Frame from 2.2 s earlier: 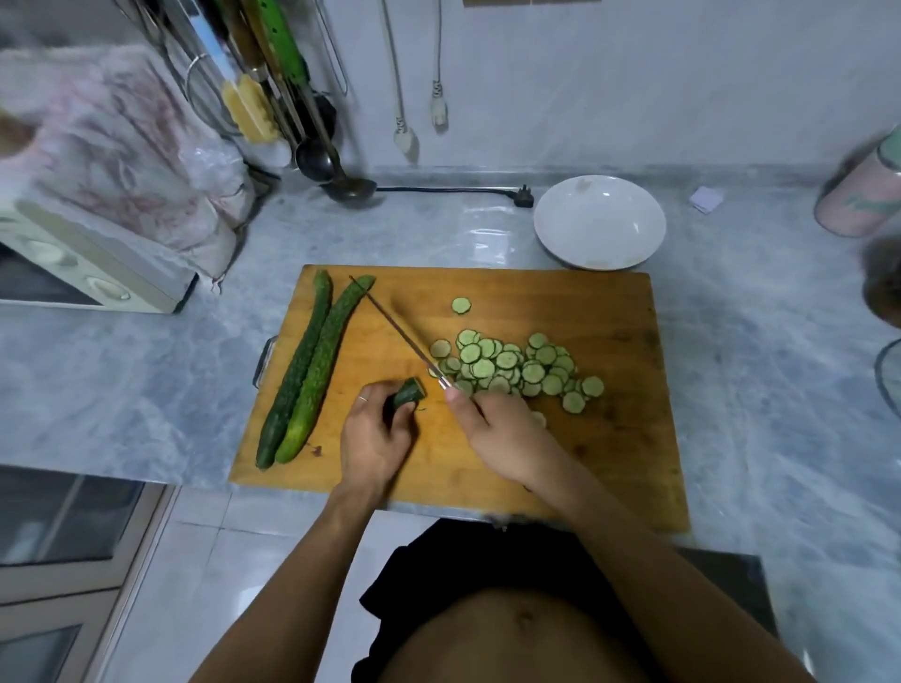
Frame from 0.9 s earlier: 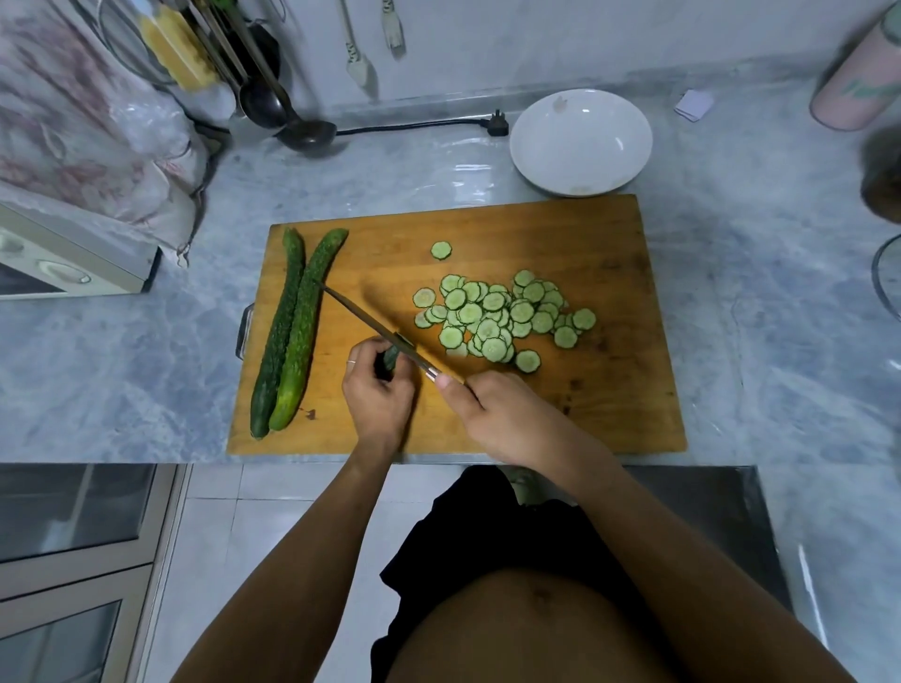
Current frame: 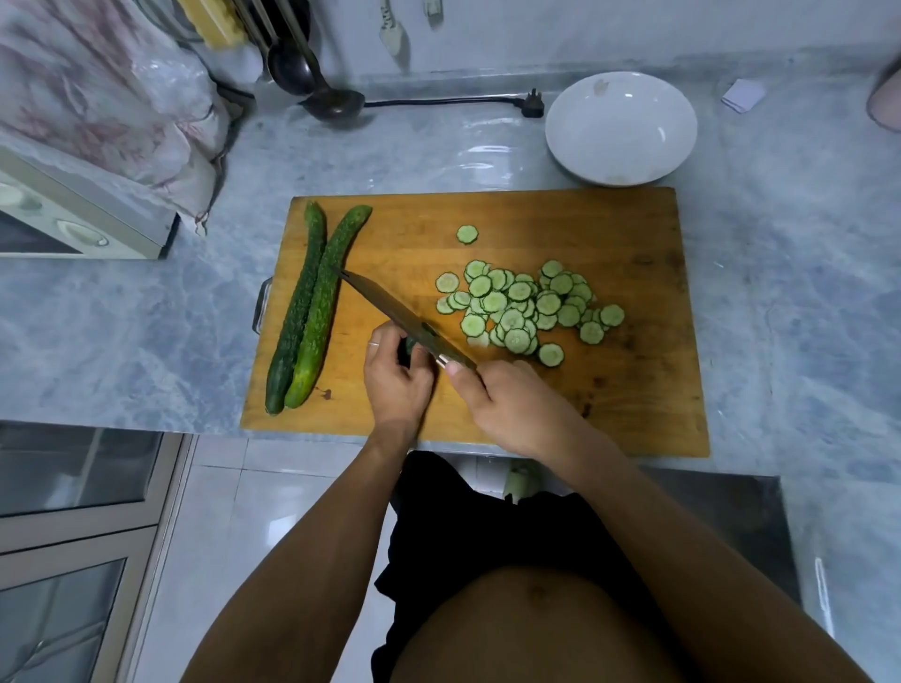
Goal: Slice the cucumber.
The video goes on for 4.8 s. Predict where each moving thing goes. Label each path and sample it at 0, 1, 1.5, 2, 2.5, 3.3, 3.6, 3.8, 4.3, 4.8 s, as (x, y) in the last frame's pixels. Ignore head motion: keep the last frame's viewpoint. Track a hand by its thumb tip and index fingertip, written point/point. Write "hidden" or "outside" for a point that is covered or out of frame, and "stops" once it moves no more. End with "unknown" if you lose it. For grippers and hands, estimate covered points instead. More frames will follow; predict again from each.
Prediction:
kitchen cleaver: (411, 324) (403, 308) (419, 301) (409, 325) (409, 324) (404, 315) (399, 312) (397, 312) (407, 326) (401, 329)
right hand: (448, 357)/(479, 405) (443, 345)/(482, 399) (459, 322)/(485, 383) (458, 353)/(492, 417) (461, 354)/(489, 414) (452, 340)/(485, 404) (441, 334)/(470, 397) (438, 336)/(458, 394) (450, 358)/(472, 418) (449, 368)/(477, 426)

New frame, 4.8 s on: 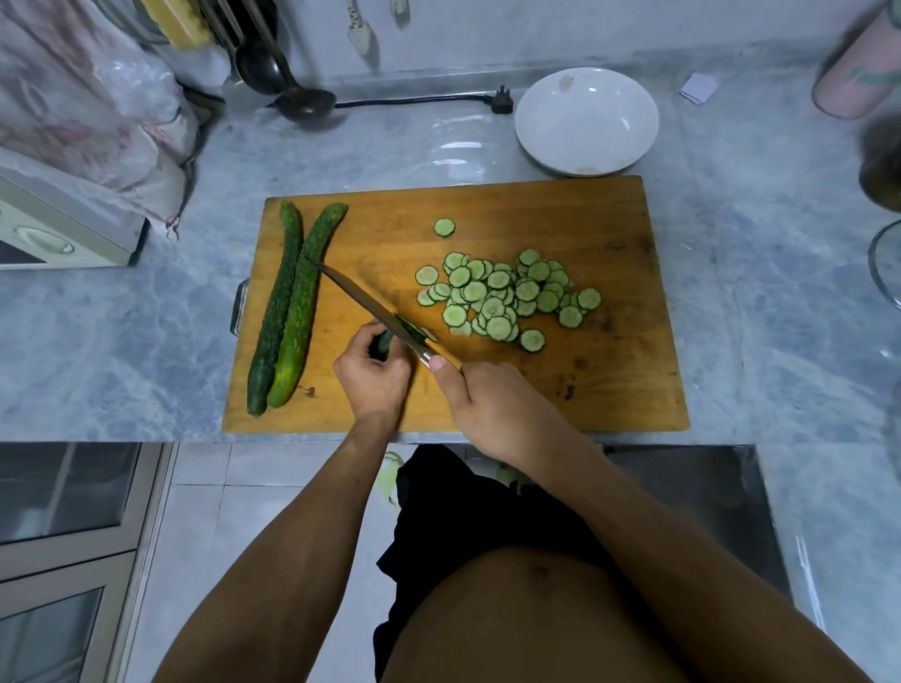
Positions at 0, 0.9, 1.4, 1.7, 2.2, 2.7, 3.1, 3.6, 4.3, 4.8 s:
kitchen cleaver: (383, 315) (377, 307) (384, 312) (386, 318) (381, 307) (376, 303) (399, 277) (449, 282) (394, 297) (382, 317)
short cucumber end piece: (384, 342) (384, 342) (384, 343) (383, 342) (384, 341) (385, 343) (392, 317) (401, 320) (385, 326) (380, 341)
left hand: (397, 337)/(395, 333) (398, 338)/(394, 331) (396, 335)/(394, 329) (397, 339)/(396, 330) (396, 338)/(395, 329) (397, 340)/(398, 333) (399, 314)/(394, 303) (432, 353)/(432, 341) (389, 336)/(380, 314) (390, 342)/(385, 332)
right hand: (433, 353)/(464, 409) (415, 337)/(442, 394) (426, 342)/(460, 402) (430, 352)/(464, 413) (425, 335)/(453, 397) (411, 332)/(438, 385) (444, 292)/(459, 360) (495, 293)/(498, 367) (439, 336)/(463, 400) (427, 359)/(458, 413)

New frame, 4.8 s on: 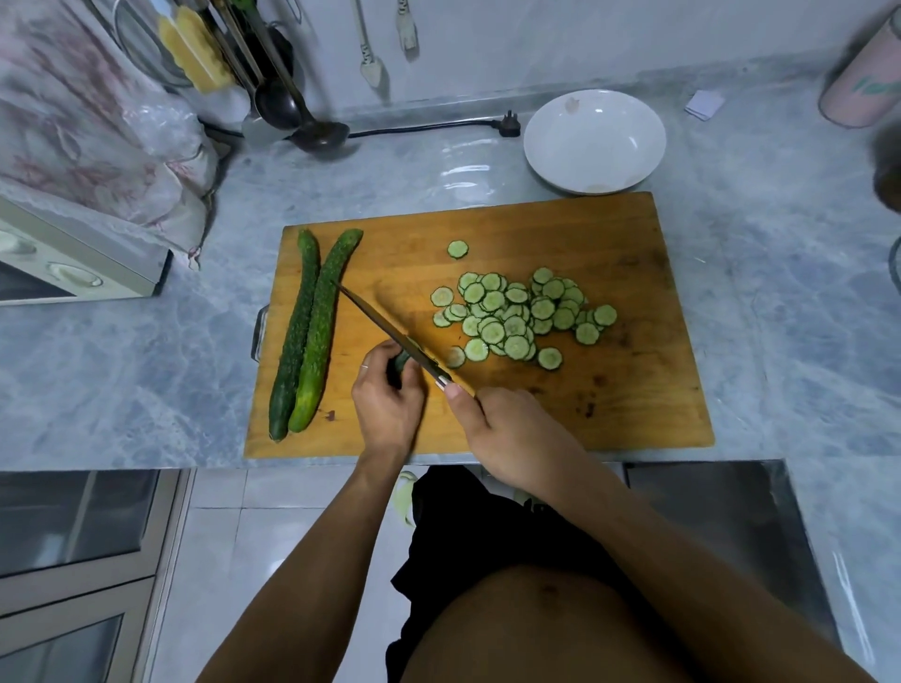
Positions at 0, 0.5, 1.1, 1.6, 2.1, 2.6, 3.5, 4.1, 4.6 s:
kitchen cleaver: (403, 341) (395, 342) (390, 324) (394, 322) (371, 343) (379, 330) (374, 349) (367, 339) (376, 325)
left hand: (409, 364)/(403, 354) (407, 363)/(408, 359) (403, 363)/(403, 353) (404, 363)/(403, 349) (401, 369)/(407, 357) (402, 368)/(406, 355) (399, 377)/(404, 358) stops
right hand: (449, 381)/(480, 435) (445, 383)/(477, 436) (428, 359)/(444, 413) (438, 372)/(454, 436) (416, 390)/(434, 457) (424, 377)/(422, 406) (424, 402)/(449, 465) (404, 385)/(424, 445) (421, 370)/(435, 432)

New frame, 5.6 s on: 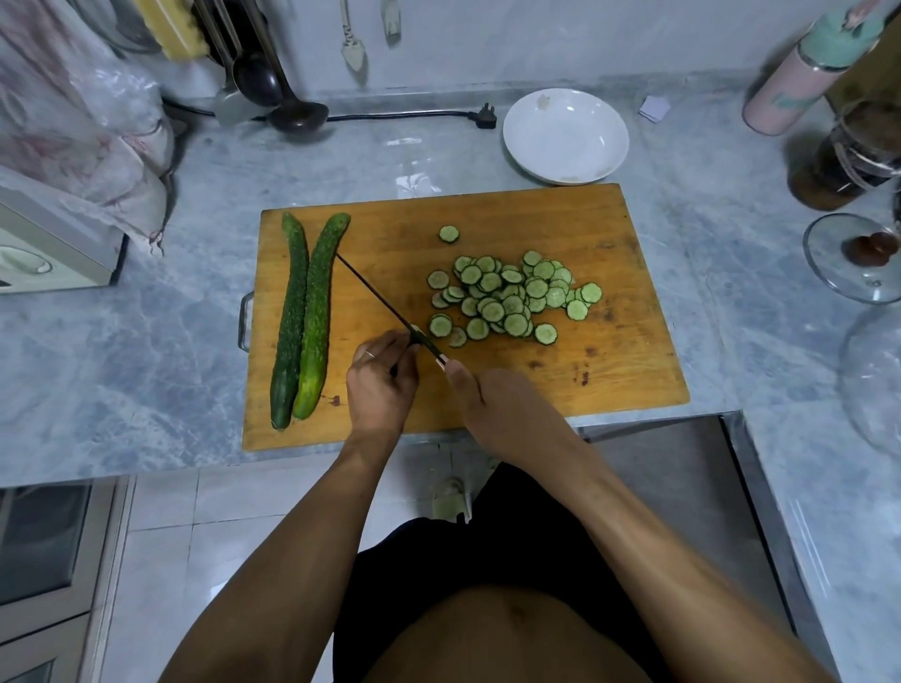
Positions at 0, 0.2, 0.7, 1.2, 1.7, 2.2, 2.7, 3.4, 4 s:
kitchen cleaver: (397, 315) (397, 315) (392, 309) (398, 305) (397, 320) (395, 310) (412, 305) (404, 324) (402, 317)
right hand: (450, 358)/(473, 420) (447, 359)/(470, 422) (432, 349)/(449, 408) (445, 353)/(466, 413) (445, 366)/(470, 428) (439, 354)/(456, 412) (451, 347)/(458, 412) (450, 376)/(471, 436) (437, 365)/(454, 428)

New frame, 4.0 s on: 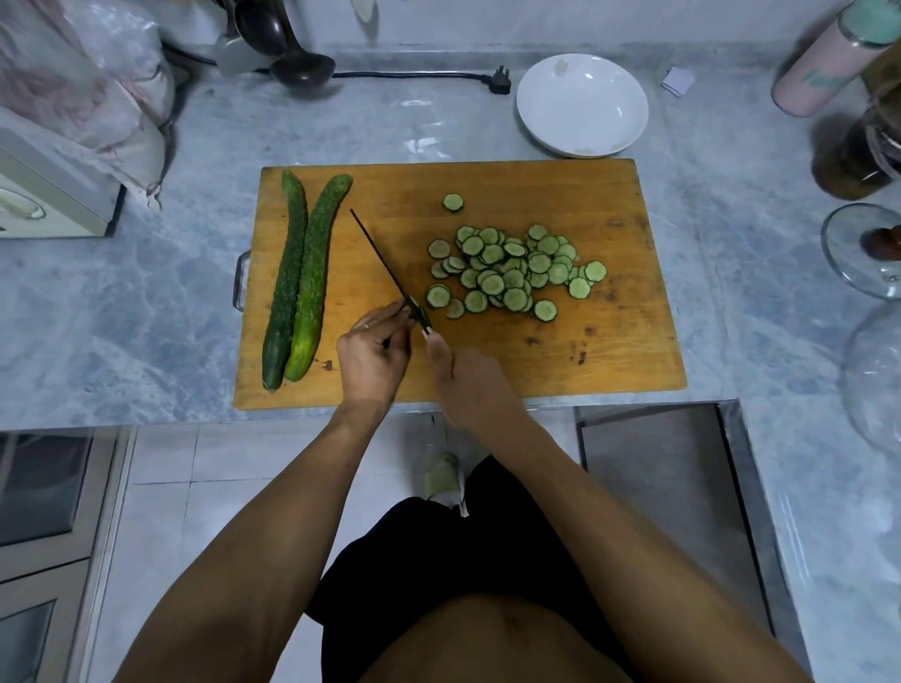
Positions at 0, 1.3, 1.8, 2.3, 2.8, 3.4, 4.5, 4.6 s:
kitchen cleaver: (397, 282) (397, 289) (417, 271) (402, 297) (391, 290) (416, 274) (405, 275) (424, 272)
right hand: (430, 333)/(444, 398) (439, 344)/(452, 403) (451, 327)/(461, 395) (443, 352)/(461, 415) (428, 337)/(439, 397) (454, 332)/(469, 402) (439, 326)/(440, 389) (458, 318)/(468, 387)

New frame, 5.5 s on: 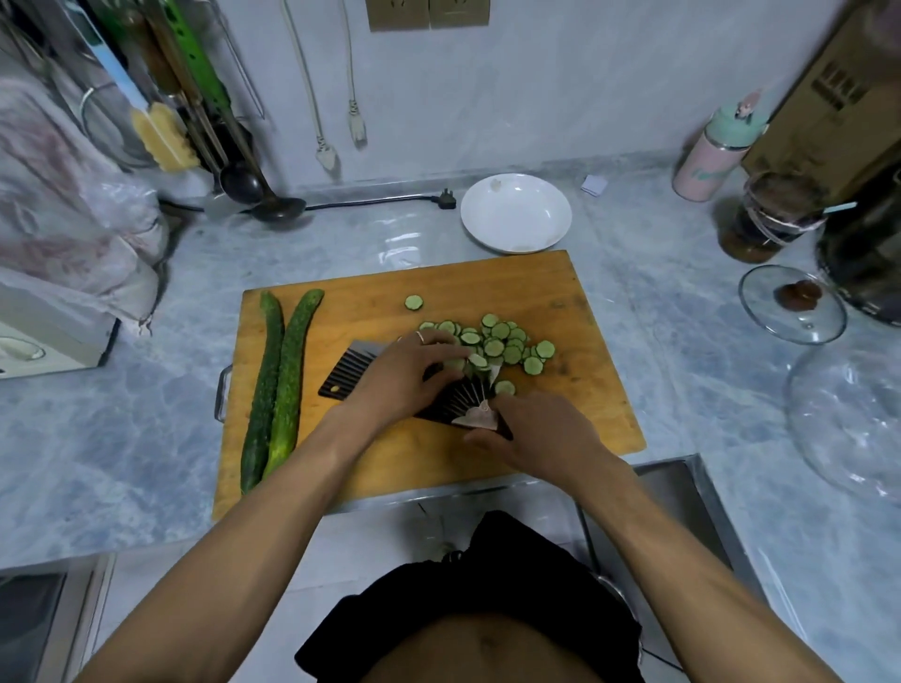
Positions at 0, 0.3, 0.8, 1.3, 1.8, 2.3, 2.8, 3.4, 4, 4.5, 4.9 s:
kitchen cleaver: (434, 396) (442, 384) (441, 370) (475, 323) (539, 313) (547, 315) (536, 316) (537, 299) stops
short cucumber end piece: hidden hidden hidden hidden (363, 419) (363, 419) (379, 413) (451, 353) (402, 293) (336, 284) (270, 284)
pair of whole cucumbers: (277, 390) (277, 390) (277, 390) (277, 390) (277, 390) (277, 390) (277, 390) (277, 390) (274, 373) (282, 389) (273, 434)
pile of cucumber slices: (487, 351) (486, 345) (461, 363) stops
left hand: (458, 371)/(468, 352) (444, 360)/(456, 348) (372, 342)/(388, 324) (396, 399)/(402, 383) (412, 373)/(423, 350) (433, 365)/(444, 350) (391, 419)/(375, 389) (429, 353)/(421, 348) (324, 332)/(309, 326) (293, 338)/(263, 330) (259, 361)/(229, 369)
right hand: (463, 430)/(501, 418) (476, 413)/(512, 406) (498, 389)/(532, 419) (531, 344)/(538, 393) (585, 341)/(602, 391) (574, 345)/(599, 362) (576, 353)/(585, 356) (459, 375)/(455, 348) (409, 296)/(413, 296) (349, 282)/(349, 283) (279, 282)/(281, 280)

